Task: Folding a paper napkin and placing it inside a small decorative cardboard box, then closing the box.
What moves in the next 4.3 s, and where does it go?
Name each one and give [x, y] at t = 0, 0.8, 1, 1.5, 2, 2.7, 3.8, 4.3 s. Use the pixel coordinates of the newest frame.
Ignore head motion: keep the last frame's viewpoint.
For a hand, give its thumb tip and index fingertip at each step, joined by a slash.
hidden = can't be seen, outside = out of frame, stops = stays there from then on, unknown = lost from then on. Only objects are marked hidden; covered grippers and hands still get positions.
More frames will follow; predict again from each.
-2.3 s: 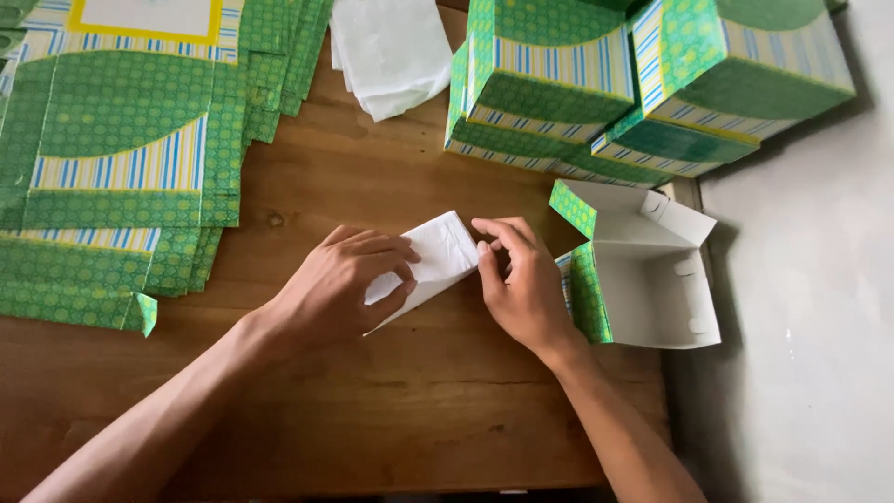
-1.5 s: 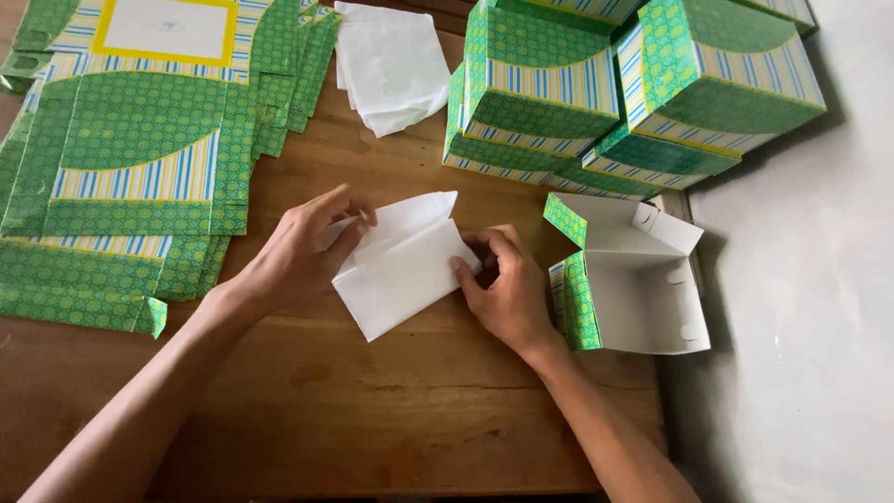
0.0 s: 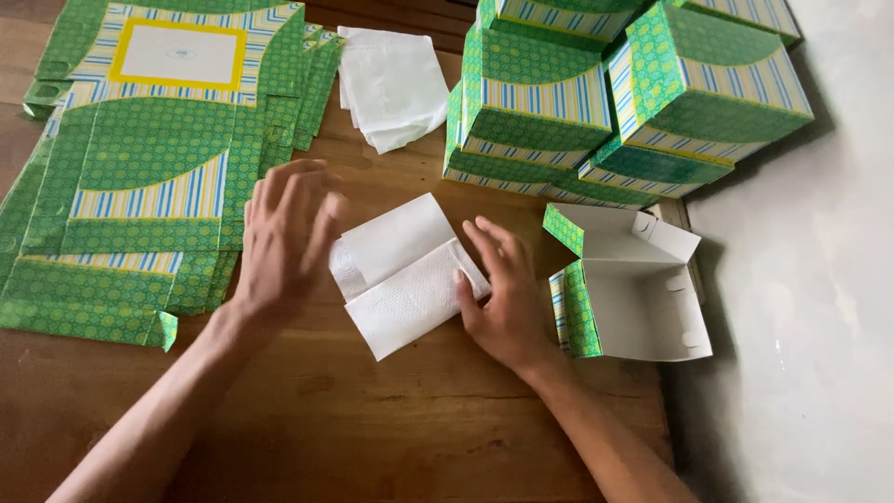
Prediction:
left hand: [341, 202]/[340, 184] [439, 357]/[437, 295] [424, 332]/[437, 291] [405, 307]/[433, 292] [405, 304]/[431, 288] [405, 319]/[434, 287] [375, 262]/[369, 221] [361, 244]/[351, 226]
right hand: [459, 271]/[465, 218] [455, 285]/[440, 251] [448, 288]/[439, 252] [396, 369]/[443, 293] [368, 402]/[401, 314] [419, 371]/[418, 319] [460, 268]/[466, 262] [462, 286]/[454, 276]

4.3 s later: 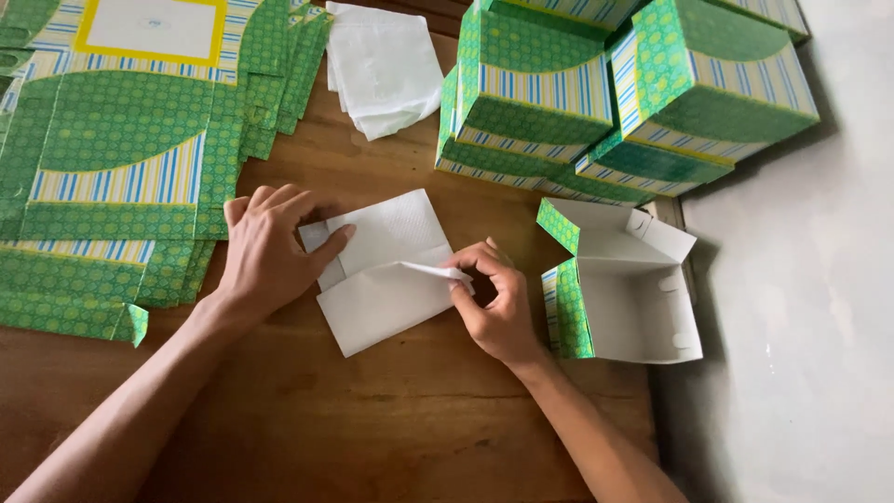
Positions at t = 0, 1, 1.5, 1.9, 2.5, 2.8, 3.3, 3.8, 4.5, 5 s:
white paper napkin: [387, 271] [400, 303] [405, 320] [408, 319] [408, 339] [399, 360] [405, 365] [417, 363] [426, 366] [426, 357]
left hand: [347, 237]/[337, 218] [394, 315]/[379, 322] [401, 320]/[376, 332] [400, 325]/[382, 339] [397, 324]/[395, 308] [392, 249]/[418, 228] [419, 292]/[440, 271] [424, 326]/[436, 270] [432, 336]/[444, 267] [432, 349]/[442, 271]
right hand: [452, 283]/[444, 273] [449, 275]/[449, 274] [439, 293]/[443, 279] [447, 283]/[451, 275] [441, 293]/[442, 289] [430, 319]/[435, 307] [436, 315]/[459, 267] [455, 317]/[451, 251] [456, 319]/[445, 247] [465, 316]/[449, 244]

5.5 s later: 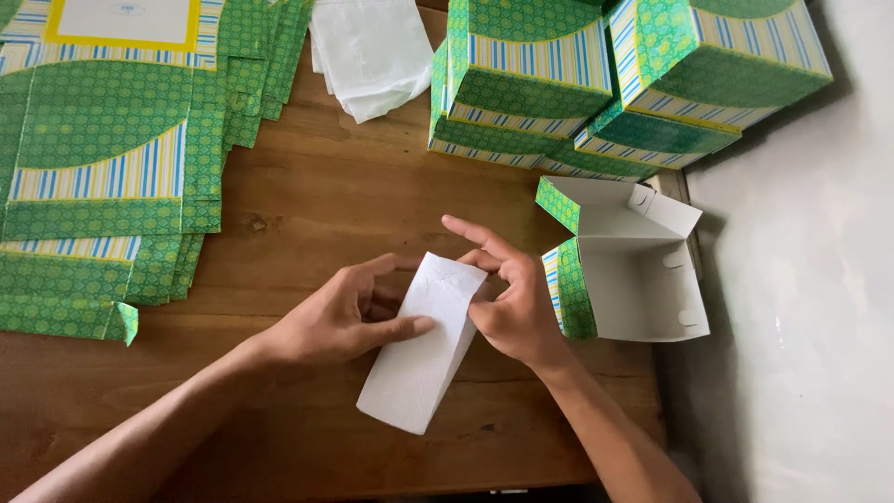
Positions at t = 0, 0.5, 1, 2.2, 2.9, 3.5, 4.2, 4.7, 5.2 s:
white paper napkin: [422, 344] [420, 354] [423, 353] [422, 346] [427, 344] [463, 357] [458, 352] [431, 343] [432, 354]
left hand: [428, 335]/[442, 270] [425, 340]/[435, 273] [430, 345]/[438, 278] [418, 331]/[425, 240] [401, 294]/[401, 293] [420, 330]/[420, 334] [426, 343]/[406, 349] [415, 336]/[398, 347] [418, 365]/[389, 372]
right hand: [475, 299]/[439, 226] [454, 297]/[436, 233] [452, 305]/[429, 233] [437, 286]/[449, 299] [436, 274]/[436, 257] [434, 283]/[440, 255] [444, 259]/[420, 255] [435, 287]/[433, 278] [422, 305]/[422, 291]

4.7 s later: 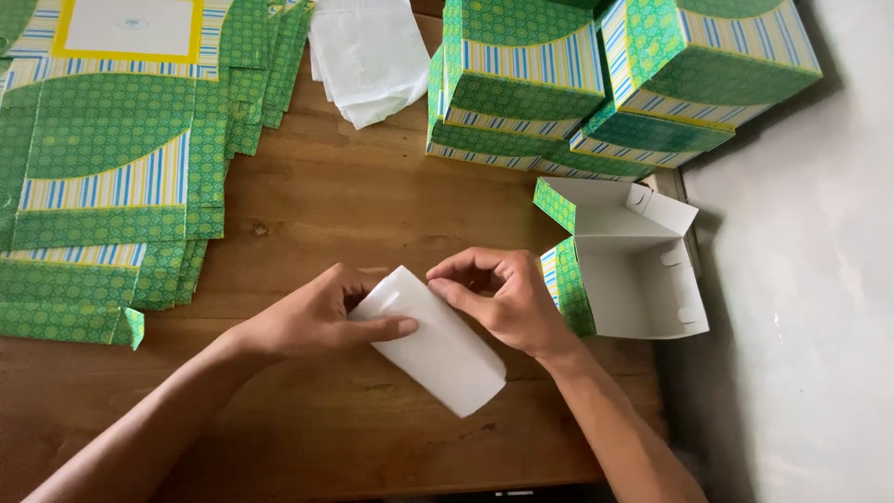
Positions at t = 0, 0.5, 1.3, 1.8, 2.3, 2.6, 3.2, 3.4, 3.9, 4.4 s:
white paper napkin: [430, 341] [431, 352] [413, 250] [427, 287] [411, 312] [411, 325] [414, 325] [413, 330] [410, 336] [401, 334]
left hand: [413, 333]/[398, 345] [417, 362]/[389, 369] [373, 256]/[355, 215] [391, 299]/[387, 260] [398, 311]/[393, 276] [403, 285]/[398, 270] [403, 282]/[401, 261] [402, 280]/[396, 262] [386, 286]/[392, 270] [396, 288]/[400, 267]
right hand: [434, 286]/[432, 277] [420, 304]/[420, 290] [451, 253]/[459, 219] [456, 252]/[467, 211] [433, 265]/[432, 251] [416, 275]/[420, 271] [424, 269]/[418, 253] [441, 272]/[424, 257] [430, 276]/[419, 263] [436, 259]/[424, 258]

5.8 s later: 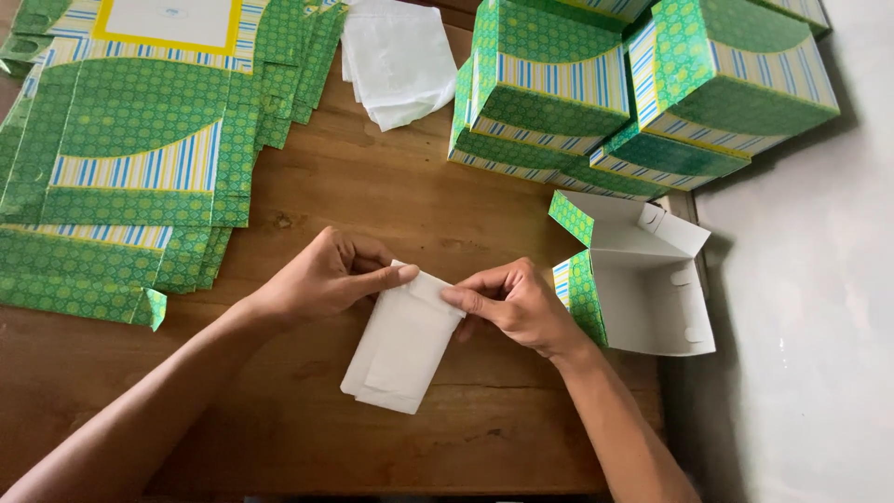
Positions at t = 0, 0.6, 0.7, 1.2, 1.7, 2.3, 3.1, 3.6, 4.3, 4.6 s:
white paper napkin: [404, 338] [393, 338] [402, 356] [383, 322] [592, 319] [815, 240] [581, 252] [516, 214] stops
small green patterned cardboard box: [634, 278] [634, 278] [634, 278] [634, 278] [634, 278] [634, 278] [586, 252] [590, 255] [590, 255] [579, 259]
left hand: [405, 278]/[407, 286] [415, 285]/[419, 282] [426, 301]/[429, 303] [410, 259]/[410, 261] [515, 319]/[512, 305] [619, 331]/[619, 273] [519, 285]/[524, 294] unknown
right hand: [444, 296]/[439, 304] [450, 281]/[441, 287] [434, 298]/[436, 312] [444, 292]/[445, 302] [583, 383]/[569, 299] [728, 290]/[721, 289] [547, 311]/[538, 311] [674, 243]/[668, 231] [672, 252]/[666, 229] [655, 242]/[632, 222]

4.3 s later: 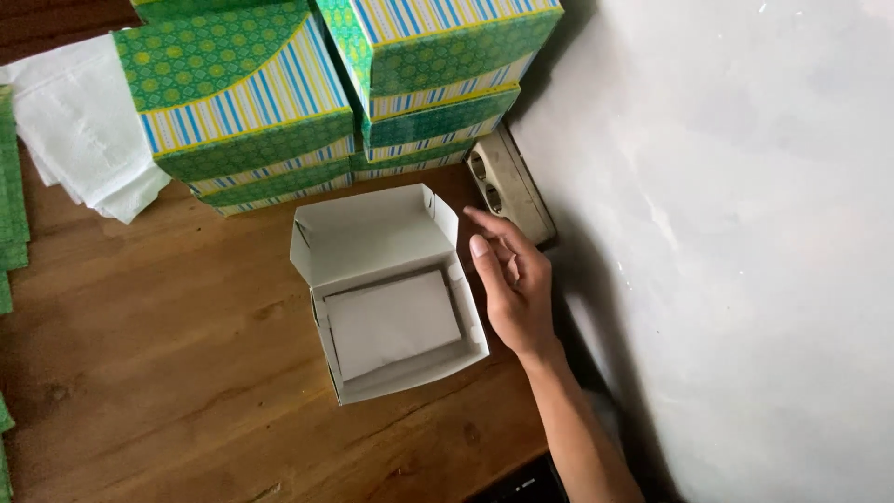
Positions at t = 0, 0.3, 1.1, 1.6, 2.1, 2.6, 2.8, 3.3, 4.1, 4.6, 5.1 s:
small green patterned cardboard box: [391, 295] [381, 305] [328, 331] [326, 317] [322, 314] [331, 300] [330, 315] [300, 355] [271, 360] [291, 334] [294, 322]
left hand: [367, 485]/[288, 344] [343, 440]/[245, 316] [369, 451]/[172, 366] [250, 406]/[207, 372] [325, 424]/[220, 363] [325, 427]/[227, 376] [330, 428]/[232, 382] [325, 454]/[245, 360] [317, 451]/[222, 355] [304, 459]/[163, 371] [310, 439]/[266, 382]
right hand: [479, 244]/[468, 218] [451, 249]/[434, 223] [443, 282]/[439, 255] [427, 365]/[463, 284] [403, 372]/[424, 315] [443, 327]/[455, 310] [429, 350]/[452, 289] [383, 413]/[376, 344] [343, 434]/[316, 392] [379, 395]/[320, 374] [337, 381]/[308, 332]

